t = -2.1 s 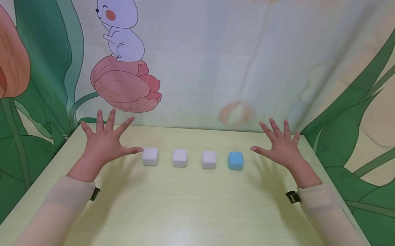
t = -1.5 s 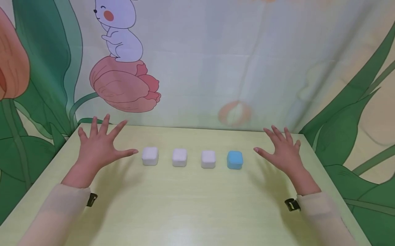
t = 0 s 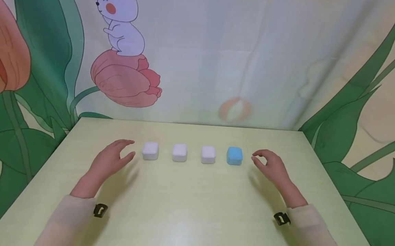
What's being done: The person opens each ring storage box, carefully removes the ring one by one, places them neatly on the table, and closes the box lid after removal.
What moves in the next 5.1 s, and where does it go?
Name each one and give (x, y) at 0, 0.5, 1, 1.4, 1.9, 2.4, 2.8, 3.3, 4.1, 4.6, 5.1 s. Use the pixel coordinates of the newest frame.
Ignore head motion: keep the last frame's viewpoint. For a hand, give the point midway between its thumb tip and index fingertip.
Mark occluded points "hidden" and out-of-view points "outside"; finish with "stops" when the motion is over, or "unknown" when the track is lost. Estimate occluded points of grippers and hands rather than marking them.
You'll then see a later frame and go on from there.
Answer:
left hand: (137, 146) (141, 150) (140, 149) (141, 146) (145, 142) (146, 144) (146, 144) (148, 145) stops
right hand: (242, 153) (224, 157) (198, 151) (182, 146) (170, 142) (163, 139) (158, 141) (155, 143) stops

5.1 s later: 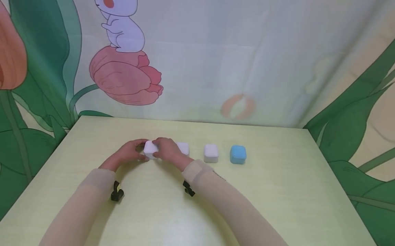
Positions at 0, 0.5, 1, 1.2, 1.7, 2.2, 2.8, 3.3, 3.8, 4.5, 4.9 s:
right hand: (154, 145) (154, 145) (154, 145) (154, 144) (154, 143) (155, 142) (155, 140) (155, 136) (156, 134) (156, 134) (157, 131)

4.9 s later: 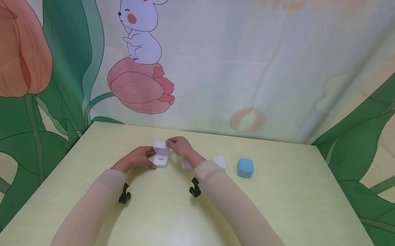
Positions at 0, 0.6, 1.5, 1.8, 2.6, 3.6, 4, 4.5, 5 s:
right hand: (166, 139) (166, 137) (165, 150) (163, 154) stops

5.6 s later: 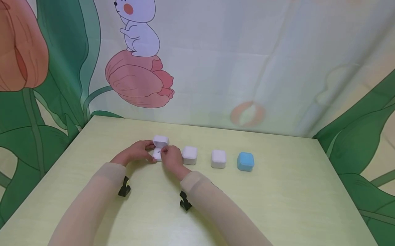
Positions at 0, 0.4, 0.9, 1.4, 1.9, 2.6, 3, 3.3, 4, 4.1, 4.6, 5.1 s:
small silver ring: (160, 152) (160, 152) (160, 152) (160, 152) (160, 153) (161, 153) (162, 152) (164, 151) (163, 151) (163, 150) (166, 145) (165, 141)
right hand: (162, 150) (162, 149) (162, 150) (162, 150) (162, 150) (163, 151) (164, 149) (165, 148) (165, 147) (165, 146) (167, 143) (167, 139)

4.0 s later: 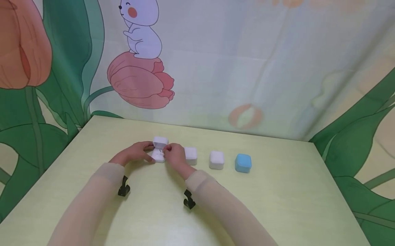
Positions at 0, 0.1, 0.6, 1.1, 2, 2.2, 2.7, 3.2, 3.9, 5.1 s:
small silver ring: (162, 151) (162, 150) (165, 145) (165, 141) (159, 149) (158, 152) (154, 161) (151, 170) (150, 175) (147, 176)
right hand: (163, 148) (164, 147) (166, 143) (166, 139) (162, 146) (161, 149) (158, 157) (154, 165) (153, 170) (151, 171)

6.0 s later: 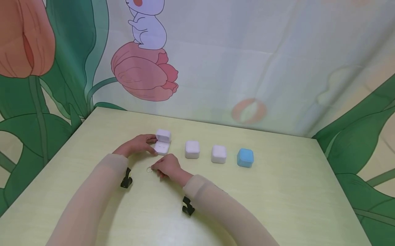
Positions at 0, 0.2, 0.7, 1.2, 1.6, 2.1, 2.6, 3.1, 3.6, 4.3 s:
right hand: (154, 164) (154, 164) (154, 163) (156, 160) (158, 151) (164, 132) (170, 128) (168, 130) (167, 132) (166, 139)

